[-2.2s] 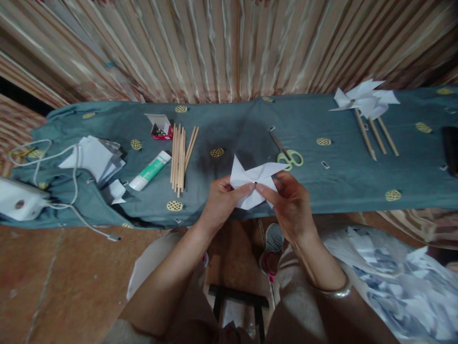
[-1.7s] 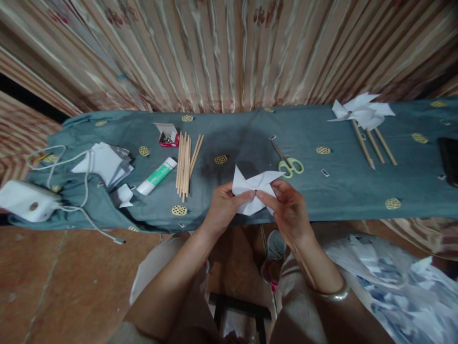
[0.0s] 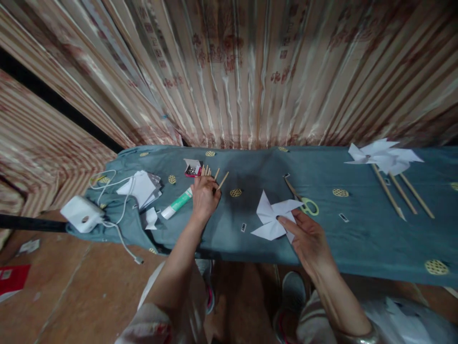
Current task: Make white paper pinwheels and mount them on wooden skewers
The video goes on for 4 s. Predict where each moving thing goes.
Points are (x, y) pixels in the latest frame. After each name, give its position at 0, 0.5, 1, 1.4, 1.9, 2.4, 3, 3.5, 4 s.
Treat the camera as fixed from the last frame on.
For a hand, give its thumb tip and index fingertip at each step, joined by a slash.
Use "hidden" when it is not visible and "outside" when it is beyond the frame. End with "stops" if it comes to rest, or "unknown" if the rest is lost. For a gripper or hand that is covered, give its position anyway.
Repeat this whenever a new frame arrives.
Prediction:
white paper pinwheel: (276, 217) (288, 272) (265, 259) (264, 251) (267, 252) stops
left hand: (218, 189)/(220, 190) (264, 254)/(262, 263) (254, 258)/(253, 263) (257, 261)/(254, 265) (256, 261)/(252, 265) (257, 261)/(251, 264) (258, 259)/(251, 263) (257, 262)/(253, 265) (256, 261)/(255, 267)
right hand: (279, 217)/(283, 210) (294, 274)/(295, 261) (273, 265)/(268, 254) (274, 254)/(271, 244) (276, 258)/(271, 244) (277, 255)/(273, 243) (273, 252)/(273, 245) (275, 249)/(274, 242) (275, 248)/(275, 242)

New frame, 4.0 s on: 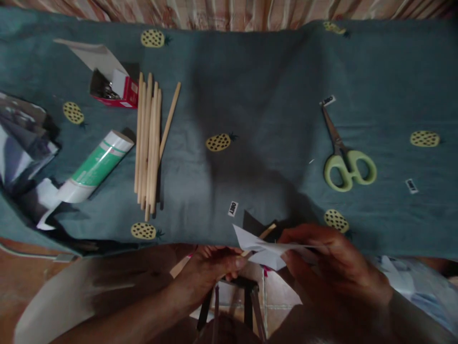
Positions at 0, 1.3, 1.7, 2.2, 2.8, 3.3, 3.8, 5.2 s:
white paper pinwheel: (272, 249) (268, 250) (266, 246) (264, 245) (265, 244) (266, 242) hidden (277, 270)
wooden skewer: (243, 255) (239, 257) (239, 258) (239, 256) (238, 256) (237, 261) (242, 266) (272, 249)
left hand: (249, 261)/(245, 260) (245, 247)/(242, 272) (245, 247)/(246, 266) (244, 248)/(244, 266) (244, 247)/(244, 266) (245, 251)/(247, 268) (246, 261)/(249, 273) (248, 267)/(252, 275)
right hand: (285, 249)/(286, 240) (289, 259)/(283, 242) (288, 248)/(280, 237) (287, 250)/(277, 236) (284, 244)/(280, 234) (281, 242)/(281, 235) unknown

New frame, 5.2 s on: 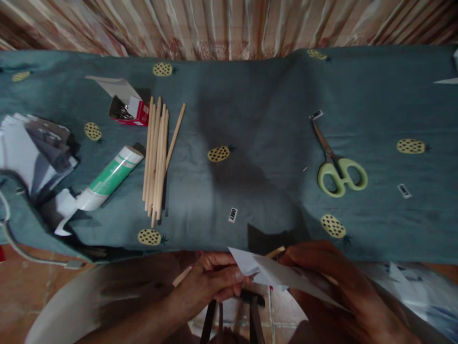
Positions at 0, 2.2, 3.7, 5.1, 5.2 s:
white paper pinwheel: (276, 273) (270, 253) (270, 263) (376, 181) (372, 176)
wooden skewer: (272, 254) (245, 309) (250, 320) (288, 274) (291, 270)
left hand: (248, 271)/(253, 282) (268, 284)/(264, 290) (270, 302)/(267, 298) (345, 259)/(314, 239) (348, 261)/(316, 239)

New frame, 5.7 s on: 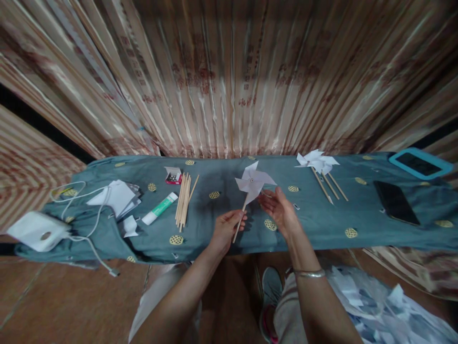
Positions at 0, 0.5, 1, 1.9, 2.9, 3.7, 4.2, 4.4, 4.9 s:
white paper pinwheel: (253, 181) (251, 181) (252, 180) (262, 185) (257, 185) (265, 193) (263, 191) stops
wooden skewer: (242, 214) (239, 212) (240, 213) (248, 216) (243, 218) (250, 222) (249, 219) stops
left hand: (247, 212)/(246, 213) (243, 212)/(242, 213) (245, 213)/(243, 213) (252, 219)/(249, 218) (247, 220)/(244, 218) (253, 227)/(251, 225) (251, 224)/(250, 223) stops
right hand: (275, 187)/(265, 192) (276, 183)/(275, 182) (270, 191)/(271, 192) (286, 195)/(282, 196) (285, 199)/(282, 203) (280, 194)/(281, 194) (273, 200)/(272, 199) (269, 201)/(268, 201) (267, 204)/(263, 210)

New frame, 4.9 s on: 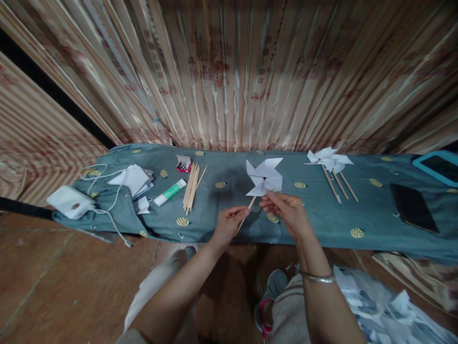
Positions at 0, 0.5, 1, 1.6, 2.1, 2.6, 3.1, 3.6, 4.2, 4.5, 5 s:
white paper pinwheel: (264, 179) (270, 184) (268, 183) (266, 180) (263, 179) (259, 175) (272, 184) (267, 182) (266, 180) (266, 180) (268, 183)
right hand: (269, 193)/(265, 199) (293, 183)/(291, 185) (284, 186)/(285, 190) (277, 188)/(278, 193) (272, 191)/(271, 194) (279, 195)/(275, 205) (290, 187)/(291, 187) (282, 190)/(283, 192) (277, 192)/(277, 195) (271, 193)/(270, 196) (297, 185)/(287, 189)

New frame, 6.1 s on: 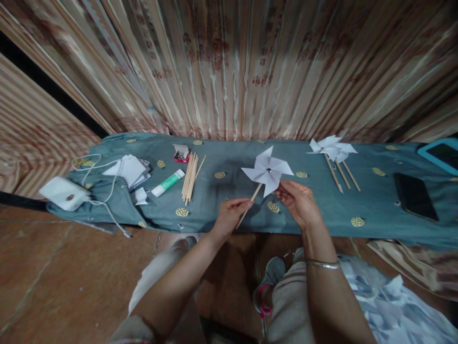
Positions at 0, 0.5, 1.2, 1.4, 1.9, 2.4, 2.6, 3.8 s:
white paper pinwheel: (269, 170) (269, 170) (266, 169) (270, 174) (271, 172) (269, 170) (269, 170) (326, 143)
wooden skewer: (252, 199) (253, 199) (250, 198) (253, 201) (253, 200) (252, 199) (252, 199) (313, 177)
right hand: (280, 181)/(279, 184) (276, 182)/(275, 185) (294, 179)/(290, 189) (300, 175)/(298, 179) (285, 179)/(284, 184) (278, 181)/(278, 186) (277, 181)/(276, 187) (310, 172)/(313, 177)

